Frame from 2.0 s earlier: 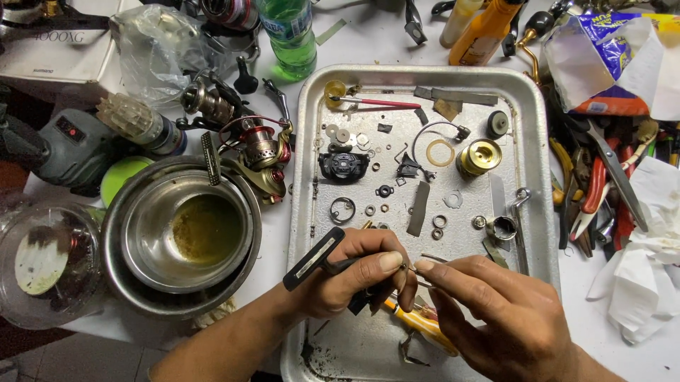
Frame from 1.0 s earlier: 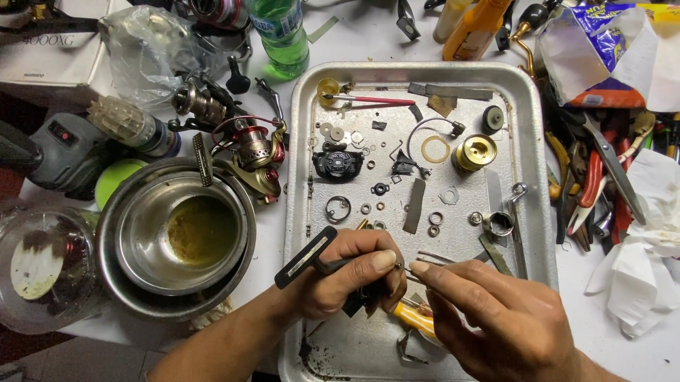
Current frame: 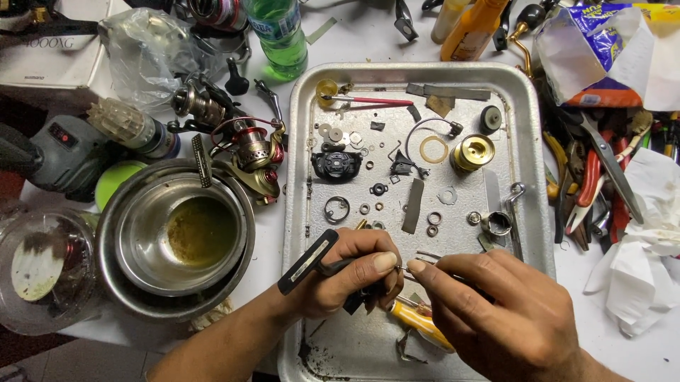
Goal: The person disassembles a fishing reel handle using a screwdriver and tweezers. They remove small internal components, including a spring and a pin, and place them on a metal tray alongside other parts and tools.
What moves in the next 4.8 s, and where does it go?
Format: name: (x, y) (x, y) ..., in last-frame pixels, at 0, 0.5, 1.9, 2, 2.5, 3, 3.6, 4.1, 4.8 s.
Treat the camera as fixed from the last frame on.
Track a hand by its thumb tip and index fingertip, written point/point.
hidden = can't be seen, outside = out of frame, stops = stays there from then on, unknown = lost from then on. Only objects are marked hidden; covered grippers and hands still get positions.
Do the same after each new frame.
black fishing reel body: (357, 284) (358, 281) (360, 295) (360, 296) (360, 298) (359, 297) (358, 297) (359, 293) (361, 290)
left hand: (391, 260)/(392, 286) (398, 262)/(396, 283) (407, 282)/(400, 283) (408, 285)/(402, 285) (408, 286)/(402, 286) (408, 290)/(403, 291) (407, 290)/(404, 291) (409, 285)/(406, 289) (410, 283)/(409, 288)
right hand: (434, 288)/(417, 264) (439, 294)/(423, 264) (422, 294)/(422, 270) (420, 289)/(419, 271) (419, 288)/(421, 277) (419, 294)/(419, 283) (421, 288)/(426, 281) stops

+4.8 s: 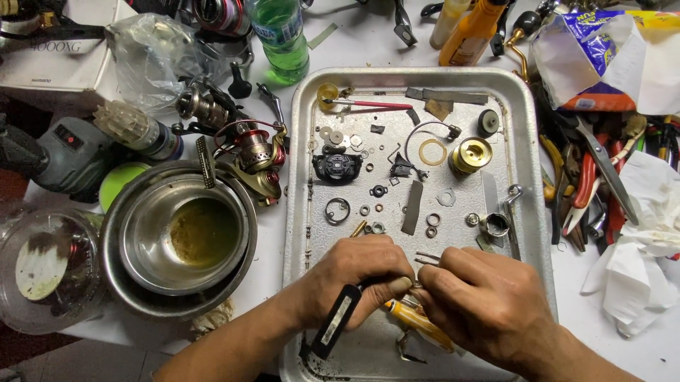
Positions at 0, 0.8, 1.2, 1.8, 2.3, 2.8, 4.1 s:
right hand: (421, 288)/(424, 281) (424, 284)/(418, 271) (425, 284)/(417, 270) (428, 286)/(425, 271) (420, 286)/(432, 279) (419, 299)/(452, 305) (424, 287)/(416, 270)

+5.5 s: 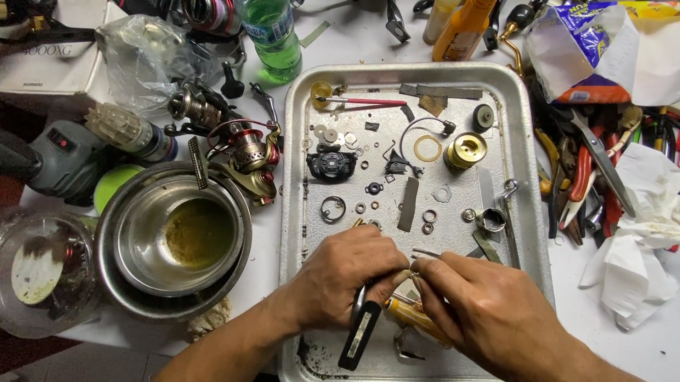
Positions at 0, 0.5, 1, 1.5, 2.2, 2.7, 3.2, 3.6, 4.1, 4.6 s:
black fishing reel body: (363, 294) (361, 286) (367, 289) (366, 287) (353, 275) (362, 279) (349, 254) (347, 240) (341, 238) (354, 249)
metal tweezers: (427, 254) (427, 254) (427, 254) (427, 254) (427, 254) (427, 254) (427, 254) (427, 254) (423, 258) (421, 275)
left hand: (405, 276)/(403, 278) (403, 267)/(401, 270) (403, 279)/(395, 284) (400, 258)/(397, 263) (392, 249)/(394, 276) (404, 261)/(395, 285) (378, 222)/(376, 227) (358, 202)/(371, 209) (343, 185)/(368, 211) (361, 220)/(372, 210)
right hand: (420, 288)/(419, 273) (415, 282)/(406, 266) (418, 291)/(427, 289) (411, 272)/(406, 264) (421, 271)/(412, 264) (416, 270)/(416, 264) (408, 261)/(415, 251) (432, 242)/(422, 226) (419, 275)/(441, 268) (406, 282)/(409, 261)

